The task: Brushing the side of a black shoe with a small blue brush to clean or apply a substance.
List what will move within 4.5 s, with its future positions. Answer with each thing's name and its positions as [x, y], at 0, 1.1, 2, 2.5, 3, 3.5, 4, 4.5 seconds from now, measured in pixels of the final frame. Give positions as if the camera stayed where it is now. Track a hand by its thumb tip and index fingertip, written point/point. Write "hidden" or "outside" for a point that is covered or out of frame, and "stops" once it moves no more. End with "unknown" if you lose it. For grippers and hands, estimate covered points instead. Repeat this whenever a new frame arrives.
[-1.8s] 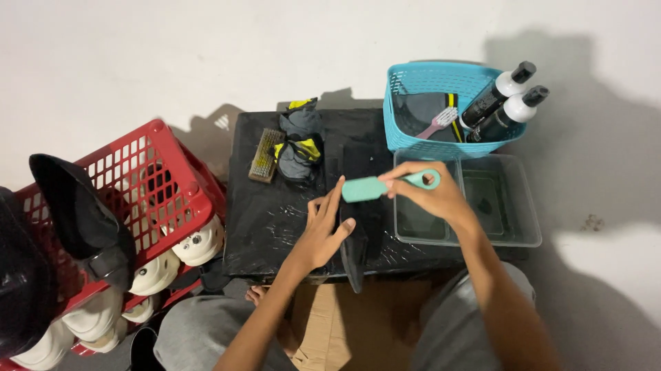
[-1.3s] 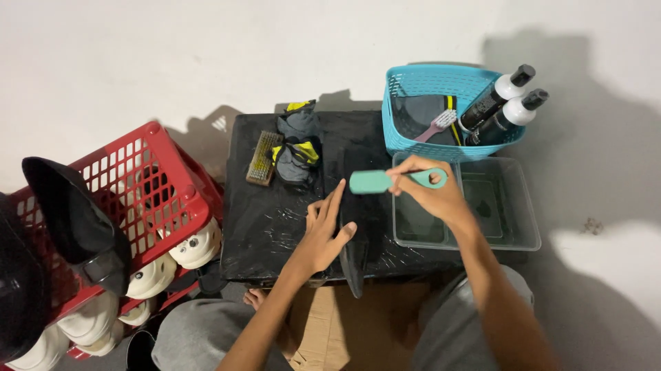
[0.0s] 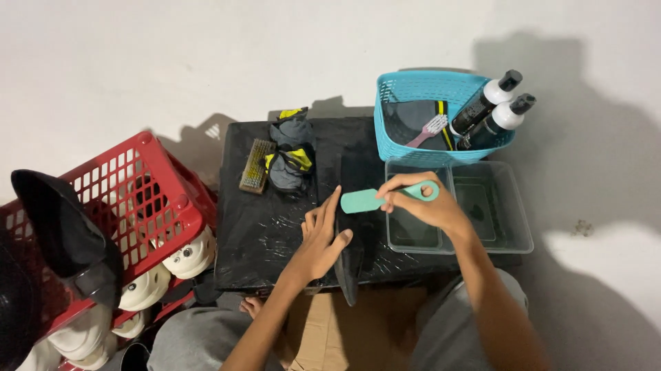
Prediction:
right hand: [389, 197]/[380, 198] [390, 194]/[381, 195] [391, 188]/[381, 188] [393, 194]/[386, 197] [397, 186]/[388, 187] [392, 190]/[383, 192] [387, 190]/[377, 190] [377, 198]/[368, 197]

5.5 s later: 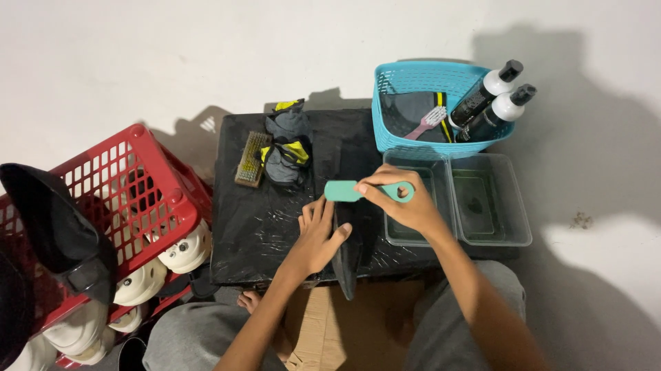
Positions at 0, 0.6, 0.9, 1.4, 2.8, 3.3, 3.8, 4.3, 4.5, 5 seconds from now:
mint green brush: [360, 191] [360, 188] [363, 189] [367, 184] [370, 177] [366, 185] [366, 191] [364, 180] [363, 180] [361, 197]
right hand: [363, 186]/[357, 189] [361, 187]/[356, 185] [366, 186]/[360, 188] [370, 183]/[366, 182] [376, 179]/[367, 173] [374, 184]/[367, 181] [372, 191]/[367, 189] [369, 182]/[362, 177] [367, 184]/[361, 179] [368, 199]/[363, 196]

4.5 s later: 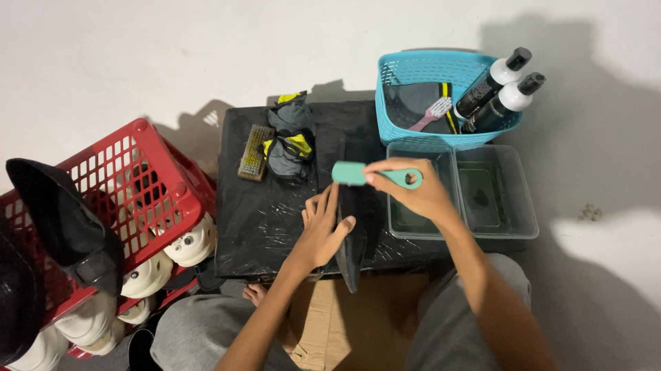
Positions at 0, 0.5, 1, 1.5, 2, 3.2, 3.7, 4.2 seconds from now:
mint green brush: [367, 174] [365, 191] [368, 188] [372, 188] [369, 184] [372, 192] [374, 195] [369, 192]
right hand: [371, 178]/[364, 173] [372, 193]/[366, 190] [373, 186]/[369, 186] [378, 180]/[373, 187] [373, 183]/[365, 186] [378, 184]/[372, 191] [381, 184]/[378, 196] [373, 187]/[368, 191]

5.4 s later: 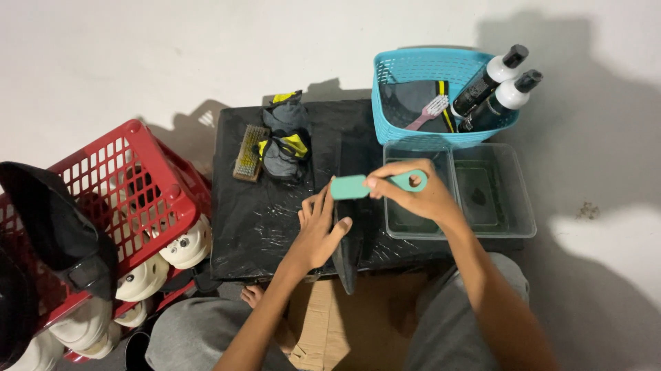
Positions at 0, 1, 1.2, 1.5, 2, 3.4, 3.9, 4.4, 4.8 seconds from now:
mint green brush: [368, 185] [362, 193] [367, 178] [371, 176] [374, 165] [368, 166] [367, 181] [373, 186] [373, 188]
right hand: [374, 181]/[367, 185] [368, 193]/[361, 191] [370, 179]/[361, 175] [374, 177]/[365, 174] [376, 169]/[369, 162] [371, 176]/[364, 164] [372, 183]/[365, 179] [381, 194]/[370, 185] [386, 203]/[372, 186]

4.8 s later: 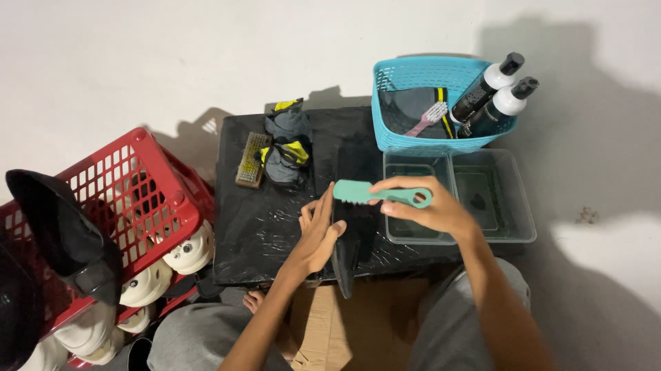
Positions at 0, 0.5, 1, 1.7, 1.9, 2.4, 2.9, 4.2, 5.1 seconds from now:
mint green brush: [374, 193] [374, 187] [378, 197] [385, 175] [377, 194] [385, 178] [396, 159] [377, 197] [368, 203]
right hand: [388, 208]/[373, 190] [393, 198]/[376, 182] [404, 205]/[386, 194] [403, 189]/[388, 172] [399, 203]/[382, 189] [405, 191]/[391, 176] [409, 176]/[398, 158] [398, 204]/[379, 188] [391, 211]/[372, 194]

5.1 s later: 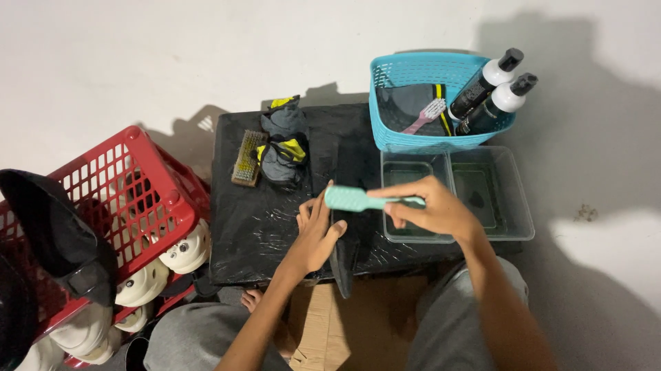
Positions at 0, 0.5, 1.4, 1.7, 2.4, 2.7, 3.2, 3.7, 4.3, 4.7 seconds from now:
mint green brush: [367, 201] [372, 180] [369, 188] [374, 187] [380, 197] stops
right hand: [390, 209]/[371, 192] [383, 203]/[375, 187] [388, 191]/[375, 188] [394, 187]/[379, 186] [406, 189]/[389, 192] [403, 188]/[388, 189] [402, 193]/[387, 194] [403, 190]/[387, 191] stops

